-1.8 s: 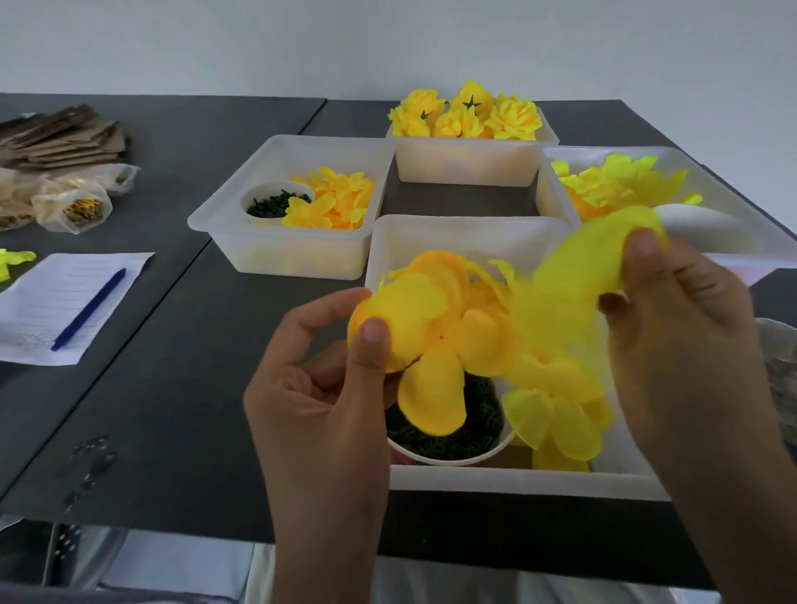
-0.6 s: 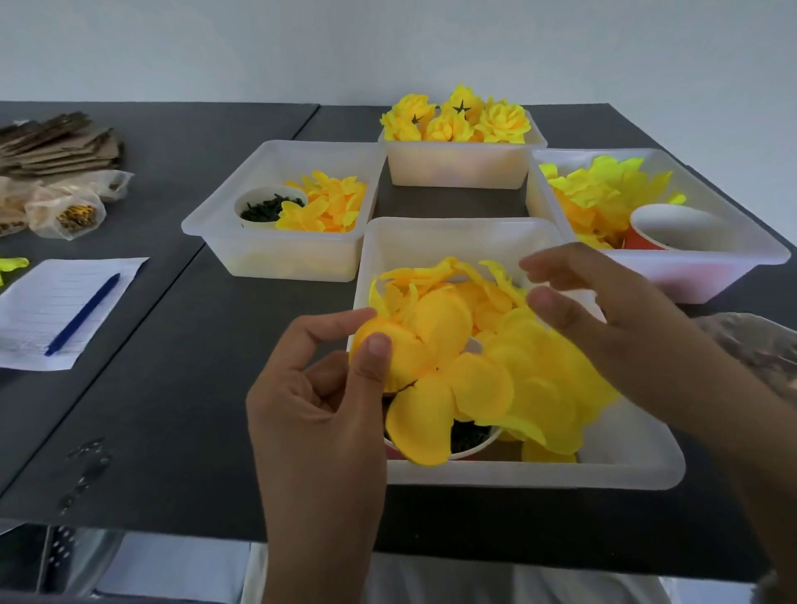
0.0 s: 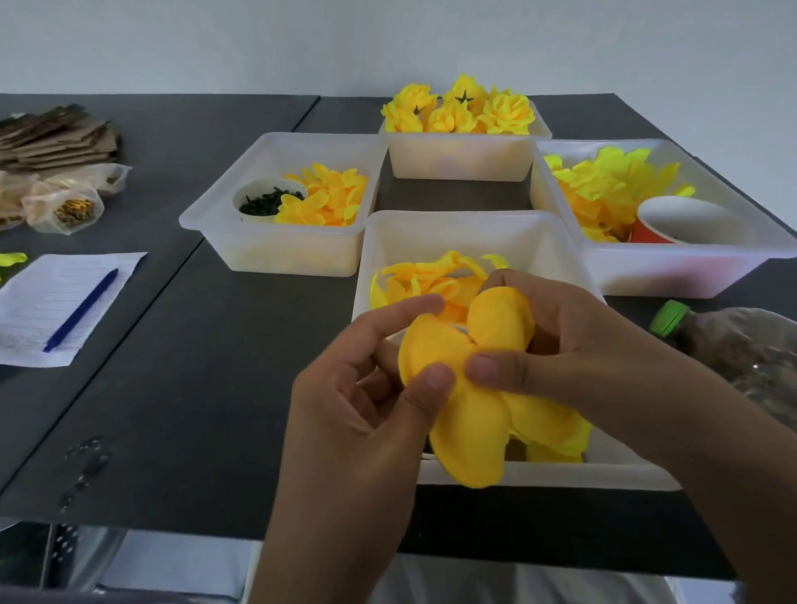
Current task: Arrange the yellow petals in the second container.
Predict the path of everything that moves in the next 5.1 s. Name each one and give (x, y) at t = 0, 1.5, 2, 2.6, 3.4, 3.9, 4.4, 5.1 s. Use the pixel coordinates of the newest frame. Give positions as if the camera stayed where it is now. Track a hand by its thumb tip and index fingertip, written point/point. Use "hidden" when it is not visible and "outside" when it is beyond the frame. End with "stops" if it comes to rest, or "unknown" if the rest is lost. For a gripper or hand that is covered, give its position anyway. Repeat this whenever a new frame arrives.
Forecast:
stack of yellow fabric petals: (476, 380) (481, 397) (489, 374) (451, 322) (493, 303) (519, 314) (498, 307) (496, 304)
left hand: (466, 364)/(456, 303) (464, 328)/(493, 293) (473, 304)/(511, 278) (413, 264)/(430, 238) (498, 275)/(529, 285) (538, 315)/(546, 301) (496, 282)/(505, 303) (516, 304)/(524, 270)
right hand: (472, 374)/(439, 299) (495, 388)/(468, 386) (507, 333)/(506, 386) (485, 379)/(449, 366) (501, 334)/(486, 349) (562, 281)/(529, 359) (552, 295)/(477, 320) (565, 348)/(517, 312)

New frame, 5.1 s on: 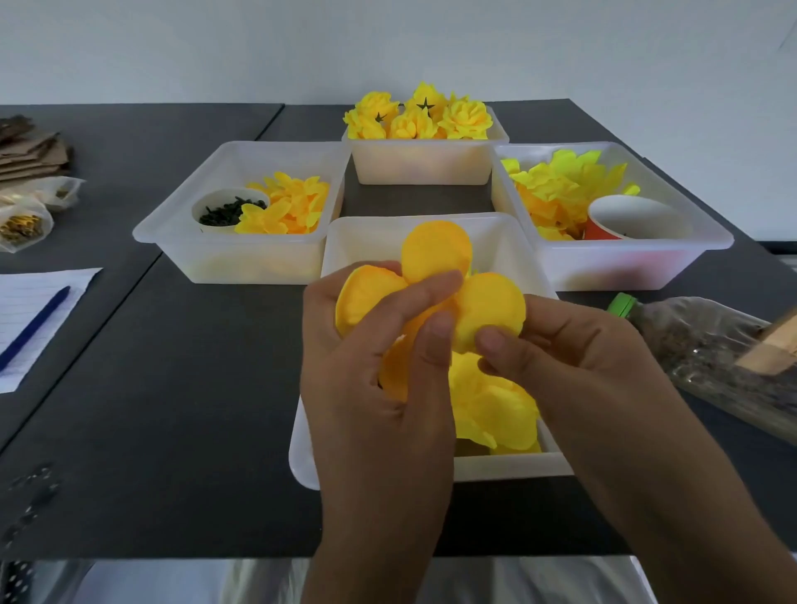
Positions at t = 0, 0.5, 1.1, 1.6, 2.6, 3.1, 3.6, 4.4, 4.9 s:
stack of yellow fabric petals: (436, 305) (459, 311) (461, 339) (450, 342) (500, 341) (571, 391) (661, 455) (639, 480) (615, 412)
single yellow fabric petal: hidden hidden hidden hidden hidden (408, 301) (427, 304) (454, 360) (443, 273)
left hand: (455, 304)/(462, 271) (497, 323)/(484, 294) (465, 329)/(461, 342) (439, 340)/(444, 341) (469, 331)/(461, 374) (370, 320)/(351, 379) (367, 331)/(347, 378) (409, 332)/(383, 380) (456, 262)/(421, 305)
right hand: (497, 344)/(456, 312) (502, 321)/(475, 325) (486, 325)/(475, 373) (495, 310)/(463, 348) (492, 348)/(519, 386) unknown

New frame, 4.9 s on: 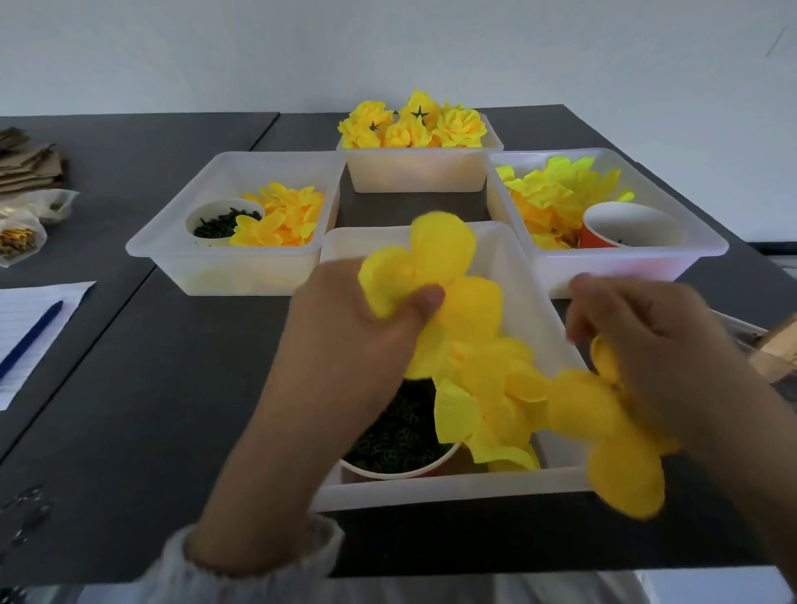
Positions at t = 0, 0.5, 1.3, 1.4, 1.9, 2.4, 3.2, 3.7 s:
stack of yellow fabric petals: (613, 430) (626, 347) (499, 395) (503, 400) (513, 442) (486, 409) (487, 385) (487, 384)
single yellow fabric petal: (436, 293) (493, 363) hidden hidden hidden hidden hidden hidden
left hand: (449, 279)/(415, 323) (478, 270)/(425, 222) (537, 404)/(519, 310) (539, 403)/(522, 314) (564, 412)/(537, 358) (467, 355)/(462, 369) (484, 401)/(482, 406) (506, 401)/(467, 437)
right hand: (577, 272)/(565, 345) (636, 217)/(618, 248) (559, 413)/(517, 415) (556, 418)/(508, 413) (570, 388)/(509, 413) (565, 384)/(546, 446) (491, 379)/(509, 399) (506, 388)/(507, 417)

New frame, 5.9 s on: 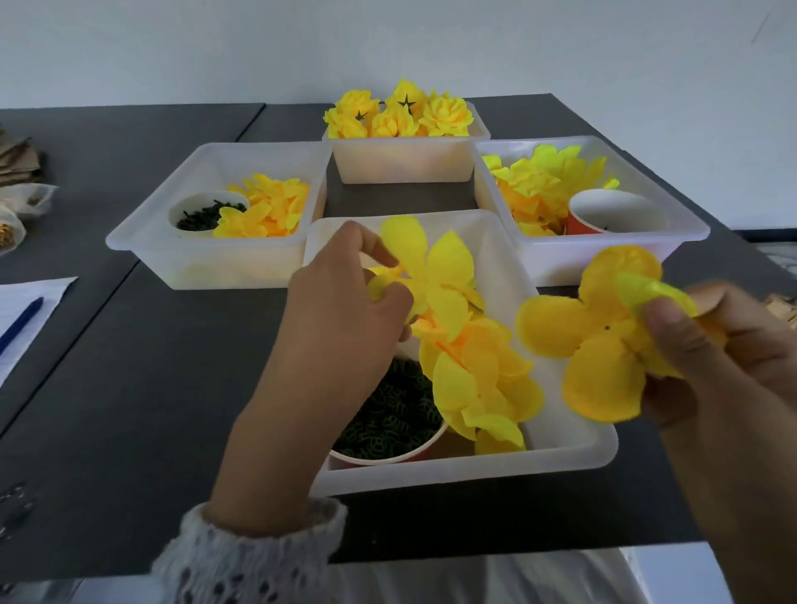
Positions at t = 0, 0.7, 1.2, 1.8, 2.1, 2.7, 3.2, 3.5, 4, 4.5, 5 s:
stack of yellow fabric petals: (610, 330) (503, 386) (534, 378) (514, 369) (542, 340) (466, 382) (496, 358) (495, 377) (488, 391) (490, 380) (476, 385)
single yellow fabric petal: hidden (505, 332) (450, 361) (419, 306) (387, 305) stops
left hand: (397, 280)/(397, 264) (537, 347)/(523, 317) (435, 281)/(404, 298) (426, 236)/(410, 189) (360, 238)/(381, 205) (476, 399)/(481, 350) (500, 403)/(518, 347) (504, 389)/(501, 333) (468, 363)/(464, 381) (539, 383)/(515, 370) (456, 362)/(438, 395)
right hand: (662, 287)/(605, 296) (535, 304)/(498, 363) (539, 367)/(526, 368) (582, 365)/(563, 325) (612, 345)/(617, 316) (492, 459)/(445, 373) (509, 431)/(475, 399) (520, 425)/(482, 432) (530, 400)/(468, 404) (489, 383)/(481, 429) (497, 389)/(497, 403)

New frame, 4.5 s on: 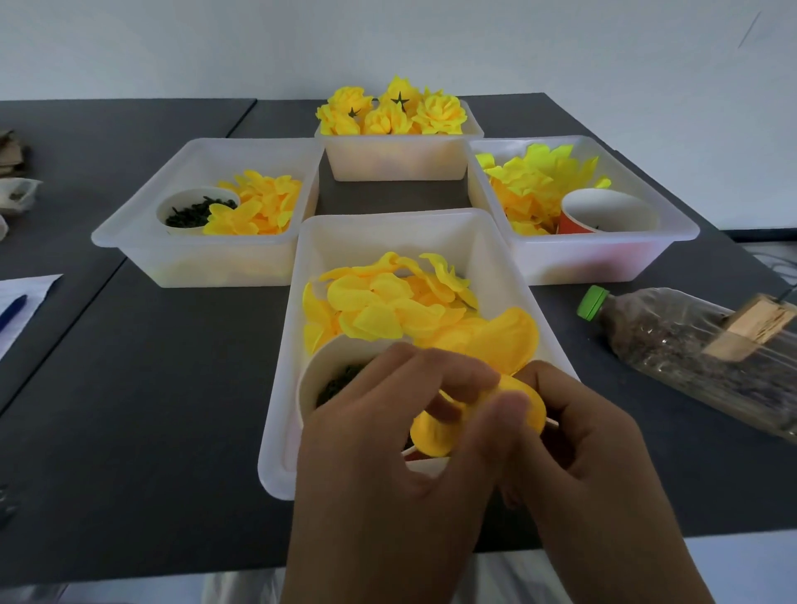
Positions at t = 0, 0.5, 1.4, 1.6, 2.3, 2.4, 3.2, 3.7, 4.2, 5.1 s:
stack of yellow fabric petals: (483, 380) (469, 384) (466, 434) (479, 431) (594, 379) (585, 382) (455, 373) (482, 381) (488, 389) (621, 374)
single yellow fabric petal: hidden hidden hidden hidden (428, 243) (427, 281) hidden hidden hidden hidden
single yellow fabric petal: hidden hidden hidden hidden hidden hidden hidden hidden (506, 368) (439, 254)
left hand: (532, 382)/(508, 369) (448, 361)/(430, 394) (427, 332)/(414, 398) (442, 320)/(403, 425) (396, 222)/(398, 266) (405, 247)/(390, 261) (467, 356)/(464, 274) (515, 362)/(520, 309) (526, 399)/(517, 359) (414, 225)/(427, 238)
right hand: (482, 383)/(474, 429) (490, 388)/(490, 402) (420, 515)/(439, 402) (456, 443)/(479, 404) (701, 363)/(620, 342) (649, 346)/(607, 357) (507, 400)/(470, 393) (502, 377)/(485, 398) (600, 351)/(513, 380) (704, 368)/(640, 359)

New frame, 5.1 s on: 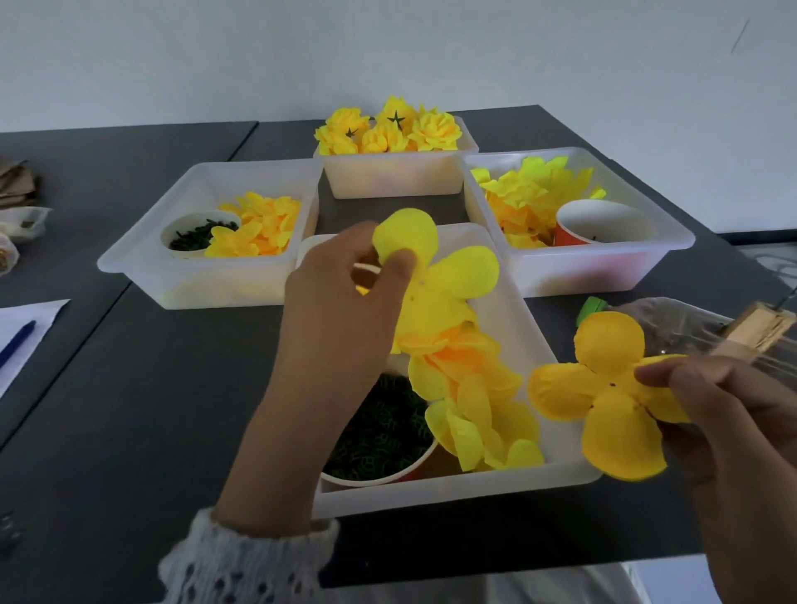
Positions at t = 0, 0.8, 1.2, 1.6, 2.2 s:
stack of yellow fabric petals: (613, 389) (515, 365) (482, 436) (490, 422) (499, 397)
single yellow fabric petal: (430, 274) (424, 307) stops
left hand: (405, 246)/(418, 258) (581, 423)/(540, 256) (550, 500)/(566, 380) (551, 473)/(564, 385) (522, 403)/(542, 360)
right hand: (692, 382)/(634, 373) (576, 461)/(578, 338) (543, 521)/(486, 490) (570, 485)/(483, 438) (534, 413)/(485, 426)

